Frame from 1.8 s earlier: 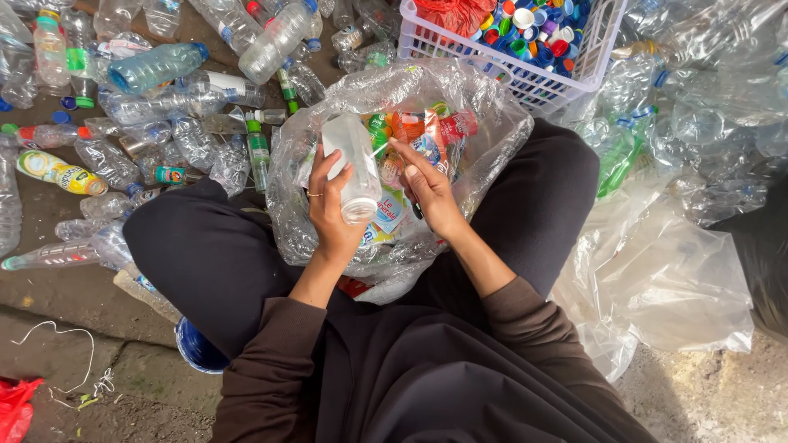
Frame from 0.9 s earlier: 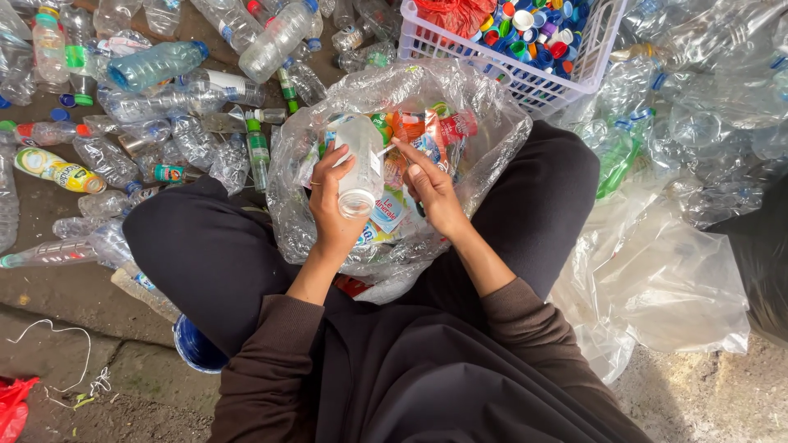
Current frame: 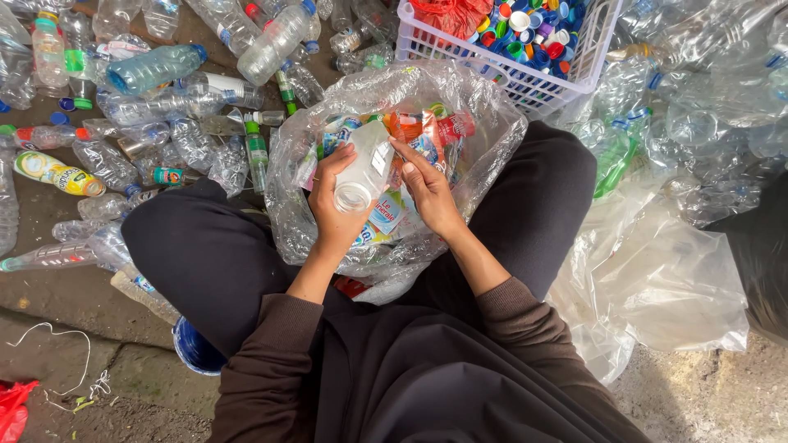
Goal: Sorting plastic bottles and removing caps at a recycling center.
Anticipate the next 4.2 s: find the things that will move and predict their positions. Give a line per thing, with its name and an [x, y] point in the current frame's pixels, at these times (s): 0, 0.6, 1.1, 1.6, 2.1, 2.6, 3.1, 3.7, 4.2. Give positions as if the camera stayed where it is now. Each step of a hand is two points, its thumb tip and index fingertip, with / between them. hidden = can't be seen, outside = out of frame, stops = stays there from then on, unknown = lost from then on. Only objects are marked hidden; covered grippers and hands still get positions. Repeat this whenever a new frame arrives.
square translucent plastic bottle: [363, 169] [324, 155] [304, 150] [306, 164] [328, 167] [344, 168] [347, 167] [358, 168] [335, 159]
utility knife with red end: [405, 180] [417, 168] [407, 191] [407, 192] [425, 213] [433, 212] [432, 169] [420, 202] [396, 205]
orange and white bottle label: hidden hidden hidden hidden hidden hidden [340, 186] [371, 182] [349, 152]
white bottle label: hidden hidden [307, 159] [312, 190] [327, 191] [338, 189] hidden hidden hidden
left hand: [375, 181]/[356, 155] [347, 166]/[287, 142] [307, 146]/[260, 138] [287, 152]/[306, 134] [309, 142]/[337, 142] [332, 141]/[349, 150] [320, 141]/[342, 144] [352, 144]/[352, 147] [301, 136]/[296, 150]
right hand: [408, 165]/[392, 139] [412, 164]/[405, 142] [391, 192]/[390, 140] [393, 200]/[394, 159] [383, 215]/[370, 192] [399, 221]/[380, 199] [430, 181]/[420, 144] [409, 183]/[407, 156] [387, 205]/[372, 165]

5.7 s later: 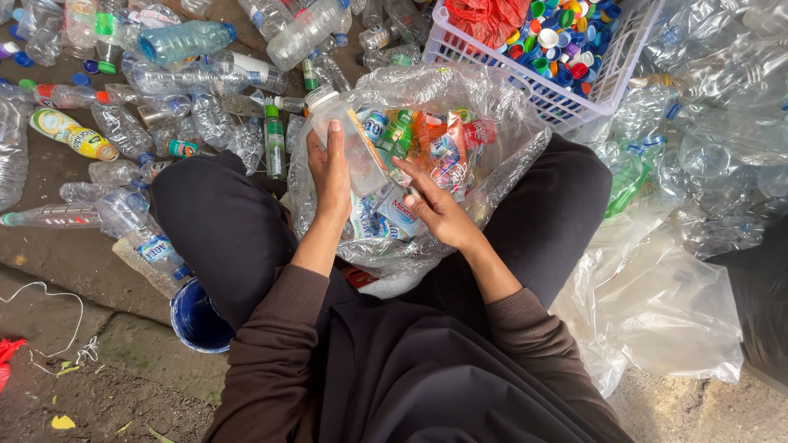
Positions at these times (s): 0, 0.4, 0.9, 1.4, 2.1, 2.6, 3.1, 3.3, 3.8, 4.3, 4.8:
square translucent plastic bottle: [348, 143] [351, 143] [358, 140] [358, 153] [380, 166] [369, 166] [356, 145] [349, 144] [346, 145] [342, 144] [338, 145]
utility knife with red end: [411, 191] [413, 186] [420, 180] [446, 184] [440, 176] [493, 171] [414, 200] [407, 204] [423, 217] [406, 215] [402, 209]
orange and white bottle label: [368, 141] [375, 140] [379, 134] [375, 148] [393, 145] [387, 161] [371, 147] [369, 143] [366, 145] [362, 141] [359, 142]
left hand: [339, 122]/[330, 119] [362, 130]/[328, 120] [370, 132]/[335, 115] [362, 144]/[346, 126] [399, 162]/[363, 128] [367, 155]/[364, 141] [341, 122]/[337, 120] [352, 129]/[330, 115] [351, 136]/[321, 118] [341, 129]/[315, 118] [340, 134]/[307, 121]
right hand: [404, 194]/[391, 152] [406, 182]/[391, 159] [416, 170]/[400, 146] [439, 186]/[420, 141] [432, 163]/[418, 137] [494, 128]/[487, 101] [401, 207]/[405, 176] [397, 216]/[385, 180] [395, 214]/[377, 183] [404, 200]/[385, 175] [397, 203]/[381, 180]

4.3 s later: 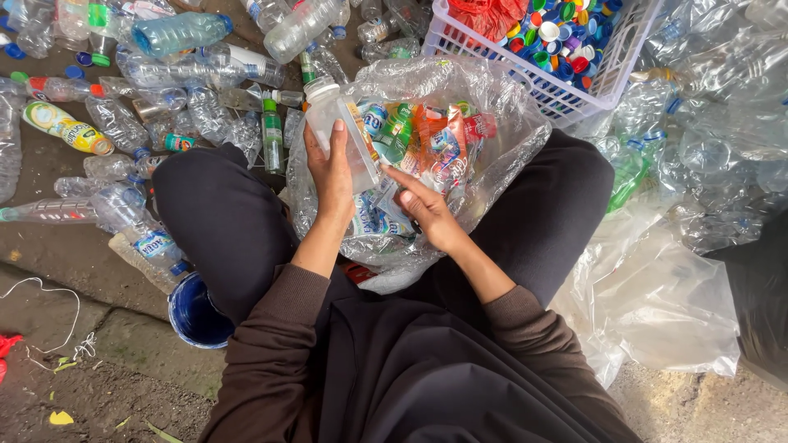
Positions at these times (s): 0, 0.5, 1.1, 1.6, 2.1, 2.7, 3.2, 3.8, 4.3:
square translucent plastic bottle: [342, 137] [339, 138] [342, 143] [348, 142] [347, 140] [362, 142] [354, 146] [370, 145] [378, 152]
utility knife with red end: [408, 209] [404, 203] [439, 205] [405, 195] [409, 198] [432, 193] [444, 192] [424, 183] [438, 184]
orange and white bottle label: [363, 134] [359, 134] [358, 147] [366, 138] [365, 140] [379, 135] [367, 136] [380, 131] [392, 135]
left hand: [342, 122]/[314, 110] [341, 127]/[306, 113] [319, 134]/[315, 119] [335, 138]/[340, 130] [350, 134]/[335, 126] [368, 128]/[357, 126] [345, 135]/[351, 134] [359, 124]/[366, 137] [372, 126]/[375, 141]
right hand: [405, 194]/[386, 169] [398, 197]/[382, 174] [428, 173]/[408, 169] [400, 202]/[384, 173] [400, 190]/[387, 165] [409, 173]/[400, 148] [450, 163]/[431, 123] [413, 178]/[403, 155] [420, 164]/[410, 139]

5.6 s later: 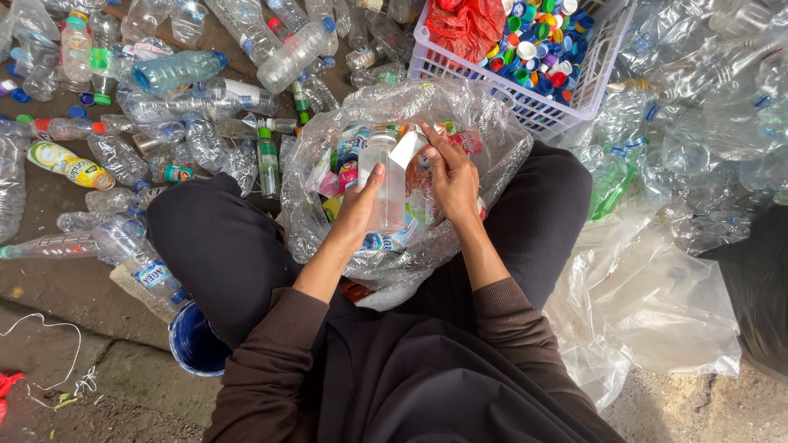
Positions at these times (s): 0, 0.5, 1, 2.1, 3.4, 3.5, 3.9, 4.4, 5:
square translucent plastic bottle: [382, 183] [359, 195] [375, 192] [341, 172] hidden hidden hidden hidden hidden
utility knife with red end: [446, 172] [449, 185] [429, 178] [442, 179] [574, 144] [559, 122] [495, 129] [445, 133] [470, 53]
orange and white bottle label: [406, 148] [383, 155] [396, 161] hidden hidden hidden hidden hidden hidden
white bottle label: hidden [367, 207] [380, 204] [397, 181] hidden hidden hidden hidden hidden
left hand: [379, 167]/[382, 180] [345, 173]/[365, 184] [361, 172]/[380, 186] [314, 166]/[328, 159] [267, 82]/[276, 76] [236, 54]/[246, 52] [238, 45]/[234, 52] [240, 92]/[223, 84] [258, 41]/[244, 39]
right hand: [431, 151]/[423, 128] [445, 161]/[433, 140] [419, 177]/[410, 162] [414, 187]/[417, 170] [615, 96]/[611, 104] [597, 78]/[591, 89] [521, 80]/[509, 93] [449, 105]/[452, 104] [451, 32]/[447, 31]

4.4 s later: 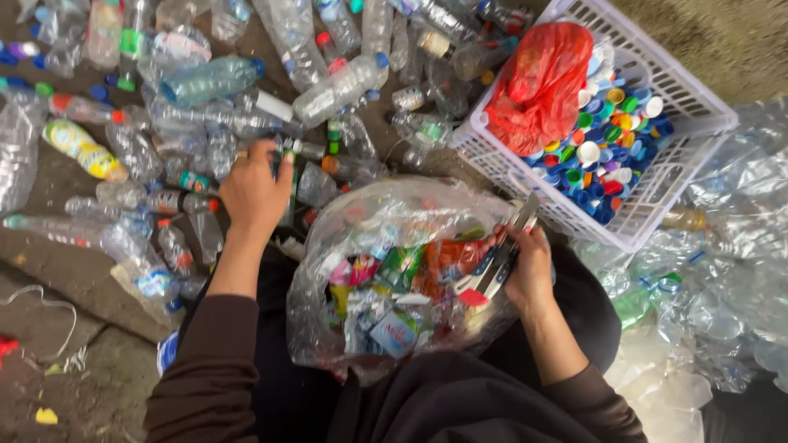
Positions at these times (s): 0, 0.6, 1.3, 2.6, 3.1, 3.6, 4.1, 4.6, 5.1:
utility knife with red end: [500, 255] [556, 202] [465, 163] [439, 350] [428, 351] [434, 349] [418, 332] [411, 339] [415, 355]
crumpled clear plastic bottle: [422, 128] [422, 128] [422, 128] [409, 235] [407, 233] [406, 234] [401, 242] [394, 243] [394, 249]
black bottle cap: hidden hidden hidden hidden [415, 237] [403, 240] [406, 255] stops
left hand: [287, 161]/[271, 150] [321, 135]/[305, 126] [307, 134]/[286, 121] [398, 282]/[395, 261] [408, 278]/[389, 259] [384, 276]/[391, 270] [400, 290]/[397, 286] [382, 287]/[389, 295] [386, 283]/[386, 289]
right hand: [512, 227]/[515, 224] [541, 172]/[535, 166] [437, 144]/[446, 141] [440, 326]/[444, 318] [414, 333]/[424, 316] [425, 336]/[437, 322] [410, 335]/[422, 326] [402, 332]/[410, 326] [408, 347]/[417, 340]

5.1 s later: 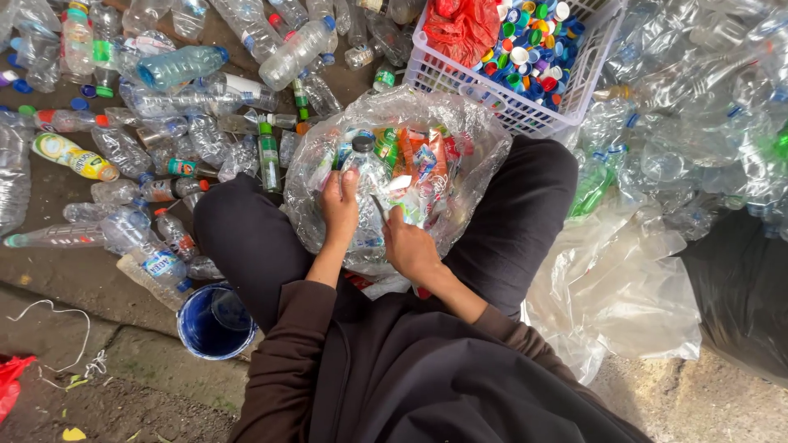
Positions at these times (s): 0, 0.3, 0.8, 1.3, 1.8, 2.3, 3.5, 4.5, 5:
utility knife with red end: [394, 237] [387, 232] [396, 226] [416, 210] [425, 211] [424, 213] [423, 182] [511, 112] [563, 191]
crumpled clear plastic bottle: [366, 191] [363, 188] [360, 189] [376, 199] [385, 195] [384, 193] [386, 223] [368, 219] [497, 185]
black bottle cap: [363, 144] [357, 141] [351, 143] [368, 147] [389, 142] [393, 139] [411, 192] hidden hidden
left hand: [352, 171]/[355, 183] [345, 171]/[352, 184] [339, 171]/[350, 184] [347, 174]/[366, 180] [351, 174]/[347, 166] [384, 187]/[380, 192] [378, 234]/[381, 237] [361, 207]/[363, 205] [375, 171]/[373, 148]
right hand: [386, 231]/[393, 226] [382, 223]/[384, 220] [391, 223]/[399, 219] [392, 211]/[410, 202] [404, 211]/[418, 198] [405, 209]/[414, 201] [408, 202]/[421, 207] [519, 76]/[501, 73] [550, 151]/[558, 138]

